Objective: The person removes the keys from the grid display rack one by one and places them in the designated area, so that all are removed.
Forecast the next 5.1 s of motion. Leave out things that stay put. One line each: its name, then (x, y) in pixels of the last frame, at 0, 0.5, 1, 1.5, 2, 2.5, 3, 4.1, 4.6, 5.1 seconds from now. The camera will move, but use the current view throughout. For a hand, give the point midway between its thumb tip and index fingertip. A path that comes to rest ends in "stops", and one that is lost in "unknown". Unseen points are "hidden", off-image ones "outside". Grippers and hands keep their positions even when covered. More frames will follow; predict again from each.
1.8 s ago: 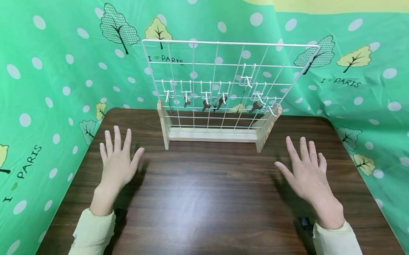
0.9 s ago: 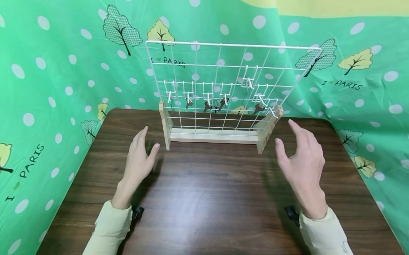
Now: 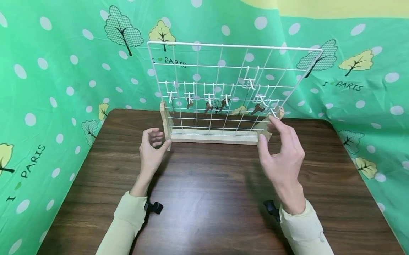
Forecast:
right hand: (275, 125) (261, 123) (239, 125) (220, 125) (206, 122) (193, 118) (184, 114) (175, 109) stops

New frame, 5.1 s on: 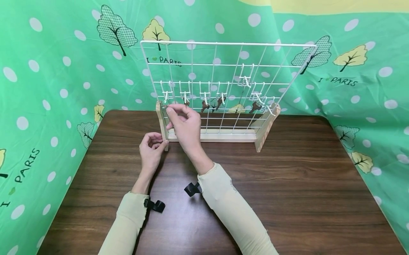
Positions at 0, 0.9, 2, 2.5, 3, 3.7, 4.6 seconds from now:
silver key on a ring: (164, 108) (163, 112) (170, 129) (176, 140) (182, 146) (179, 155) (178, 162)
right hand: (172, 108) (171, 106) (180, 122) (185, 134) (192, 140) (187, 149) (187, 158)

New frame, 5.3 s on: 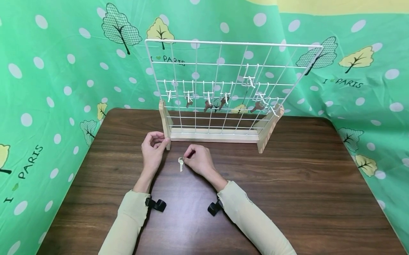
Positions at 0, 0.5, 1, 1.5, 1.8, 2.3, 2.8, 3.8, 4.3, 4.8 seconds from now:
right hand: (190, 159) (190, 160) (190, 161) (189, 159) (189, 160) (186, 162) (186, 162) (185, 158) (189, 145) (193, 136)

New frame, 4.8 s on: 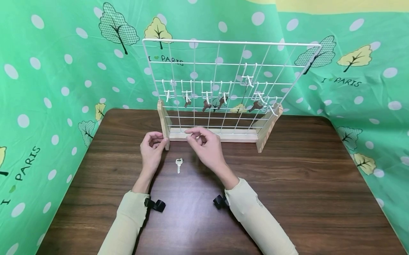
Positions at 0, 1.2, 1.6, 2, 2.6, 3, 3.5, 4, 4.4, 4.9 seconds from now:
silver key on a ring: (188, 102) (188, 102) (188, 102) (188, 102) (186, 105) (186, 106) (185, 113) (184, 116) (184, 121) (185, 128)
right hand: (192, 136) (196, 113) (193, 110) (190, 109) (191, 106) (191, 107) (193, 105) (192, 107) (192, 111) (193, 121)

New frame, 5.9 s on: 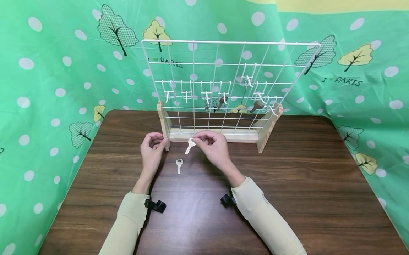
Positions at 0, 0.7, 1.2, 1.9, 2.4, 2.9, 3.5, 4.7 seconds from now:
silver key on a ring: (190, 145) (191, 156) (190, 162) (190, 164) stops
right hand: (199, 139) (198, 151) (196, 157) (197, 159) (196, 160) (196, 159) (197, 158) (198, 150)

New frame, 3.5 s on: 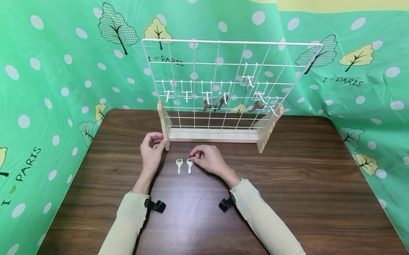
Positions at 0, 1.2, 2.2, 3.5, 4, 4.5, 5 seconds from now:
right hand: (197, 159) (198, 151) (206, 132) (216, 108) stops

